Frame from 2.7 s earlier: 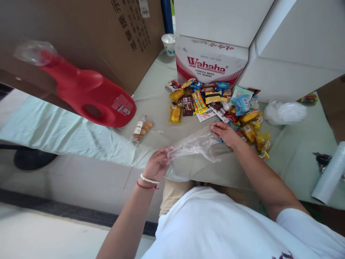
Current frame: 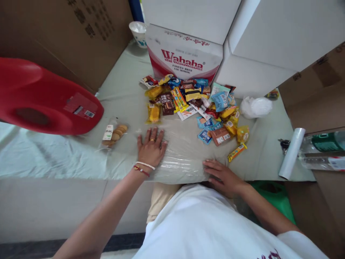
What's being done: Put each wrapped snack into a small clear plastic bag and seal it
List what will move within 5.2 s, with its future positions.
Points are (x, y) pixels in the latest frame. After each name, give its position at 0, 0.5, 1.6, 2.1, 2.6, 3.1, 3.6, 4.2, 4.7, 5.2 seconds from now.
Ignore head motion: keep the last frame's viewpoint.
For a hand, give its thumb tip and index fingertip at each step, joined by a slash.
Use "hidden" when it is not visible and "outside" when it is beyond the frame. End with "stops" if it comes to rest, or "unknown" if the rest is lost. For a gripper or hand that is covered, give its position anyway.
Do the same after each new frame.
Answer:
light blue snack packet: (208, 124) (208, 124) (210, 124) (225, 135) (219, 128) (219, 128) (222, 133) (224, 129) (212, 131) (176, 153)
blue cracker packet: (205, 137) (205, 137) (205, 137) (205, 137) (205, 137) (205, 137) (205, 137) (205, 137) (210, 134) (172, 154)
reddish-brown snack packet: (220, 135) hidden (224, 144) stops
yellow wrapped cake: (231, 127) (231, 127) (231, 127) (231, 127) (231, 127) (231, 127) (235, 130) (241, 133) (238, 132) (236, 132)
left hand: (166, 141)/(164, 130) (167, 150)/(163, 137) (161, 161)/(158, 146) (161, 160)/(158, 146) stops

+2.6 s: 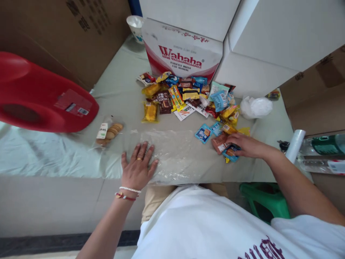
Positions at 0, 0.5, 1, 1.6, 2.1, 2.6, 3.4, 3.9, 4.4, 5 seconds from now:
light blue snack packet: (217, 129) (217, 129) (220, 134) (222, 130) (210, 132) (172, 154) (170, 155) (166, 160) (168, 153) (170, 153)
blue cracker packet: (203, 133) (203, 133) (203, 133) (203, 133) (208, 135) (168, 155) (166, 153) hidden hidden hidden
long yellow snack bar: (229, 159) (229, 158) (237, 157) stops
yellow wrapped cake: (230, 129) (230, 129) (234, 131) (238, 134) (236, 134) stops
left hand: (156, 160)/(154, 145) (156, 159)/(154, 145) (155, 159)/(153, 146) (155, 159)/(153, 145) (156, 159)/(154, 145) (156, 159)/(154, 145) (147, 160)/(152, 151) (148, 159)/(152, 147) (148, 160)/(150, 147) (129, 181)/(146, 163)
right hand: (230, 152)/(225, 146) (235, 157)/(226, 150) (221, 131)/(215, 129) (222, 130)/(225, 127) (210, 137)/(208, 132) (168, 159)/(163, 144) (175, 163)/(174, 150) (166, 155)/(167, 162) (165, 149)/(158, 143) (190, 178)/(189, 180)

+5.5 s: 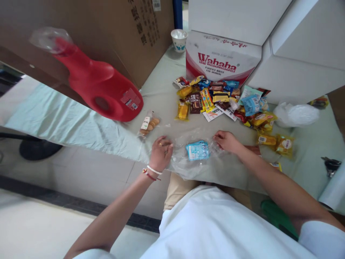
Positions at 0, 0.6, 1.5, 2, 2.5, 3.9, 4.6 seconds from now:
clear plastic wrap sheet: (194, 153) (196, 151) (199, 148) (199, 149) (200, 149) (197, 146) (213, 151)
light blue snack packet: (197, 150) (197, 150) (197, 150) (196, 149) (196, 147) (196, 146) (212, 151)
left hand: (171, 147)/(173, 151) (176, 156)/(176, 161) (184, 140)/(179, 135) (177, 135)/(178, 137) (178, 135)/(180, 138) (193, 152)/(195, 142) (221, 176)/(226, 167)
right hand: (213, 137)/(215, 140) (216, 138)/(218, 141) (187, 128)/(192, 135) (188, 137)/(191, 138) (187, 157)/(183, 151) (201, 141)/(197, 142) (219, 151)/(219, 153)

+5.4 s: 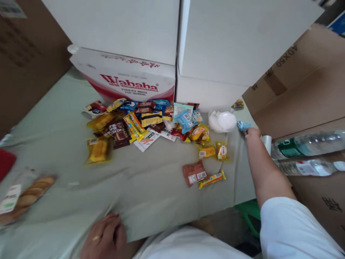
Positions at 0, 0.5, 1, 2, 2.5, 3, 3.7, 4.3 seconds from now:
clear plastic wrap sheet: (169, 125) (169, 125) (169, 125) (169, 125) (169, 125) (169, 125) (169, 124) (140, 193)
wad of white plastic: (222, 121) (222, 121) (222, 121) (212, 124) (216, 122) (210, 122) (208, 124) (208, 124)

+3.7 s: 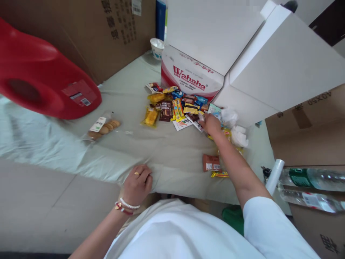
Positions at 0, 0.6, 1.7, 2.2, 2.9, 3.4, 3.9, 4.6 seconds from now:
clear plastic wrap sheet: (202, 118) (175, 155) (186, 157) (182, 157) (168, 167) (194, 166) (187, 160) (177, 155)
left hand: (148, 174)/(153, 174) (173, 155)/(172, 158) (159, 155)/(157, 158) (173, 163)/(173, 167) (157, 149)/(166, 159) (155, 174)/(161, 175) (173, 151)/(171, 154) (167, 163)/(163, 162)
right hand: (204, 119)/(204, 118) (183, 158)/(186, 159) (195, 157)/(195, 156) (198, 158)/(193, 150) (186, 159)/(184, 153) (202, 141)/(204, 144) (193, 143)/(195, 146) unknown

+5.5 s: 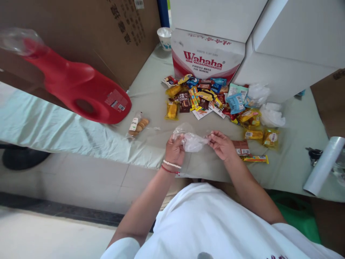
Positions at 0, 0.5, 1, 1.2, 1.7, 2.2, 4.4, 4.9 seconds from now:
long yellow snack bar: (256, 158) (256, 158) (256, 158) (256, 158) (256, 158) (256, 158) hidden (180, 149)
yellow snack bar: hidden hidden hidden hidden hidden (195, 99) (196, 94) (189, 134)
clear plastic wrap sheet: (191, 140) (204, 141) (195, 141) (187, 137) (195, 139) (199, 150) (187, 157) (187, 157)
left hand: (187, 135)/(182, 136) (191, 143)/(185, 146) (182, 129)/(178, 136) (173, 127)/(173, 136) (176, 128)/(175, 133) (189, 145)/(193, 142) (184, 154)/(180, 138) (185, 155)/(180, 139)
right hand: (210, 136)/(212, 133) (221, 121)/(223, 124) (223, 129)/(223, 131) (222, 130)/(217, 141) (216, 124)/(215, 127) (212, 144)/(211, 146) (201, 102)/(203, 97) (189, 141)/(193, 137)

